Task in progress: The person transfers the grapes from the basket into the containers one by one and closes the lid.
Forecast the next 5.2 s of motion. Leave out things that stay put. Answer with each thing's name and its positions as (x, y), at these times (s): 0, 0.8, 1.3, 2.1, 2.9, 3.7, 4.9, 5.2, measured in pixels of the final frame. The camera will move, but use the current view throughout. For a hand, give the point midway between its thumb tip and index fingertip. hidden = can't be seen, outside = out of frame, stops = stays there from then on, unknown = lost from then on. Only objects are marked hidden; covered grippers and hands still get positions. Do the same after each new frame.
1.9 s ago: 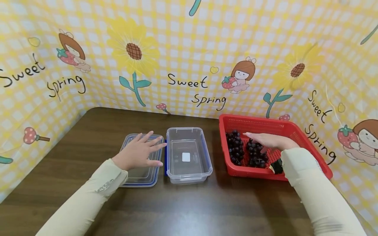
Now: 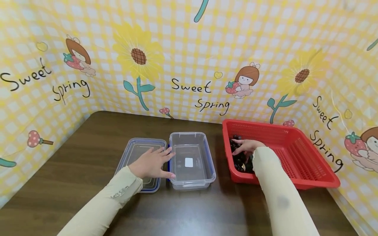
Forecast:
bunch of dark purple grapes: (239, 155) (239, 155) (239, 151) (248, 141) (239, 131) (203, 127) (185, 153) (183, 159)
right hand: (226, 145) (225, 149) (227, 145) (238, 131) (230, 120) (193, 117) (179, 143) (177, 150)

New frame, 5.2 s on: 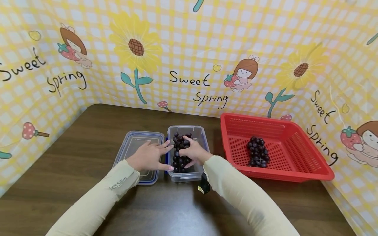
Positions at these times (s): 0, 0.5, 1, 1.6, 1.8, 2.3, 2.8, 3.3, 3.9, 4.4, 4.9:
right hand: (175, 143) (172, 147) (169, 147) (180, 136) (191, 132) (209, 131) (226, 134) (246, 140) (255, 140) (251, 142) (245, 146)

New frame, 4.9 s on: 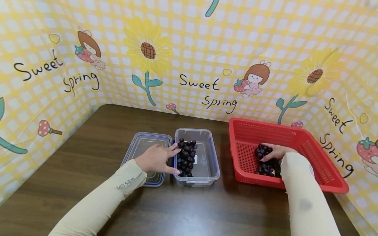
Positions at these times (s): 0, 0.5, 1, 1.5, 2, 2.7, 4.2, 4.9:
bunch of dark purple grapes: (266, 160) (264, 160) (262, 159) (261, 157) (268, 153) (275, 140) (212, 129) (206, 145)
right hand: (253, 151) (251, 155) (248, 153) (250, 152) (257, 143) (260, 128) (198, 121) (193, 137)

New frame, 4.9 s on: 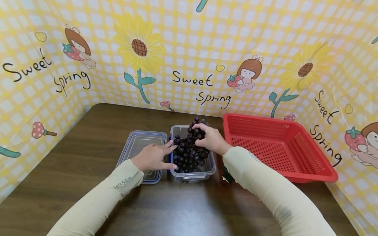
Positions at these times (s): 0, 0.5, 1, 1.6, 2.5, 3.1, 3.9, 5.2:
bunch of dark purple grapes: (198, 144) (197, 148) stops
left hand: (171, 156) (171, 156) (171, 156) (171, 156) (171, 156) (169, 154) (121, 132) (116, 150)
right hand: (188, 134) (186, 141) (185, 143) (184, 142) (188, 139) (192, 138) (157, 142) (149, 164)

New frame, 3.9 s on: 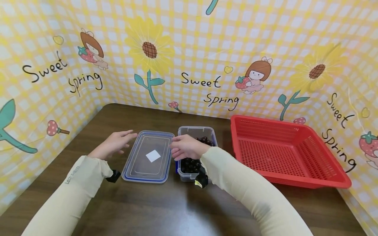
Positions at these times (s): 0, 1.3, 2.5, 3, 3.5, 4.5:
clear plastic lid with blue trim: (149, 156) (149, 156) (148, 150) (179, 149) (198, 149) (200, 146)
left hand: (131, 132) (125, 149) (124, 153) (154, 152) (173, 150) (171, 141)
right hand: (165, 142) (156, 163) (167, 160) (195, 158) (214, 159) (218, 142)

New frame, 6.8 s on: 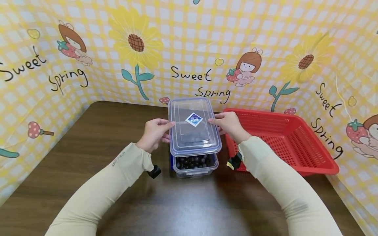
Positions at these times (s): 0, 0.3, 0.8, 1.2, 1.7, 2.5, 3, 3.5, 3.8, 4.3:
clear plastic lid with blue trim: (194, 126) (194, 128) (193, 136) (194, 140) (193, 143) (193, 146) (191, 146) (191, 146) (191, 146) (183, 147)
clear plastic container with blue latches: (194, 153) (194, 153) (194, 153) (194, 153) (194, 153) (194, 153) (194, 153) (192, 153) (192, 152) (184, 153)
left hand: (168, 123) (168, 126) (168, 136) (169, 140) (170, 143) (170, 145) (168, 145) (167, 144) (167, 144) (159, 143)
right hand: (204, 119) (203, 124) (201, 133) (202, 138) (202, 141) (202, 143) (201, 145) (204, 140) (204, 143) (197, 144)

